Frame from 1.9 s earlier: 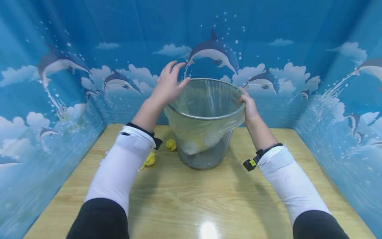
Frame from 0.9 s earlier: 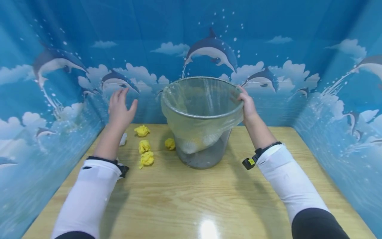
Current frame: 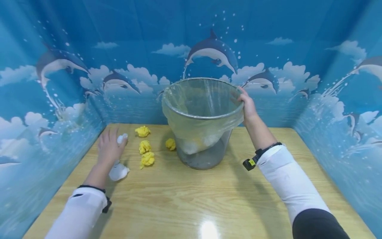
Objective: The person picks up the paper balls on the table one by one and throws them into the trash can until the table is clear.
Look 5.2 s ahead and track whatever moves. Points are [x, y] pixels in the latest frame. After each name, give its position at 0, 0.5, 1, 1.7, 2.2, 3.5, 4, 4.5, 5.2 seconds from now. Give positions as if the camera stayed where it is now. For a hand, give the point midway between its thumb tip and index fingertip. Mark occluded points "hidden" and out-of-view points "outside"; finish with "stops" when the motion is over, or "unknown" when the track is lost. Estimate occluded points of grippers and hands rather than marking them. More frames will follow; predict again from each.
white paper ball: [119, 173] [119, 173] [119, 173] hidden hidden hidden [130, 174] [130, 161] [132, 134]
left hand: [120, 132] [125, 150] [128, 156] [133, 164] [134, 165] [132, 171] [134, 166] [135, 150] [136, 122]

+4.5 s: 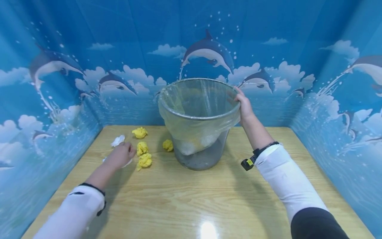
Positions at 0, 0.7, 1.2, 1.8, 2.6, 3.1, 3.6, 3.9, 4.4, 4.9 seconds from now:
white paper ball: [127, 163] [128, 136] [129, 114] [137, 91] [166, 88] [180, 89] [187, 90] [185, 148] stops
left hand: [132, 152] [133, 123] [133, 102] [142, 79] [174, 75] [187, 75] [195, 75] [197, 72] [187, 70] [157, 68]

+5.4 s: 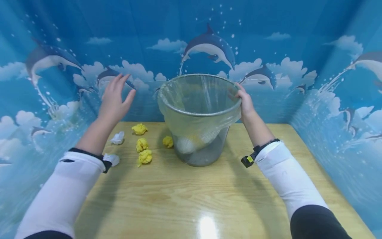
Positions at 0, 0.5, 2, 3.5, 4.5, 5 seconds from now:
white paper ball: [112, 160] [112, 160] [115, 161] [119, 163] stops
left hand: [130, 81] [119, 105] [115, 161] [119, 165] stops

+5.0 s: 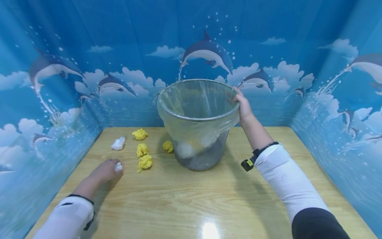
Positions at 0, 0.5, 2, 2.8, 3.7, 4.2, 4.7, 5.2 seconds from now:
white paper ball: [118, 167] [117, 152] [138, 87] [163, 76] [192, 76] [197, 76] hidden hidden
left hand: [119, 168] [120, 151] [143, 86] [167, 75] [196, 75] [201, 72] unknown

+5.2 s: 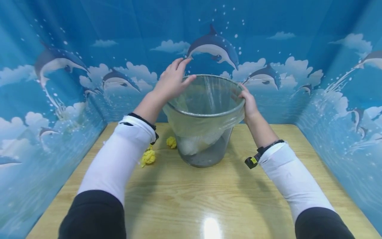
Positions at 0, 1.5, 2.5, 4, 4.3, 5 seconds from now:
left hand: [192, 66] [136, 85] [149, 135] [158, 157] stops

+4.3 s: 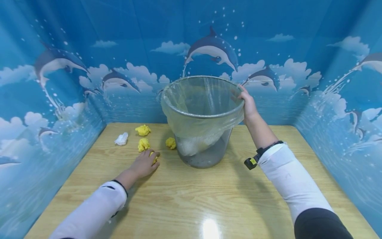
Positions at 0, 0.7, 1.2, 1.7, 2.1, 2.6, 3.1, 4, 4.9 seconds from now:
yellow paper ball: [154, 157] [154, 157] [154, 157] [154, 157] [149, 150] [145, 134] [138, 111] [138, 82] [173, 70]
left hand: [158, 158] [157, 158] [157, 159] [156, 159] [153, 149] [148, 132] [142, 108] [143, 78] [180, 66]

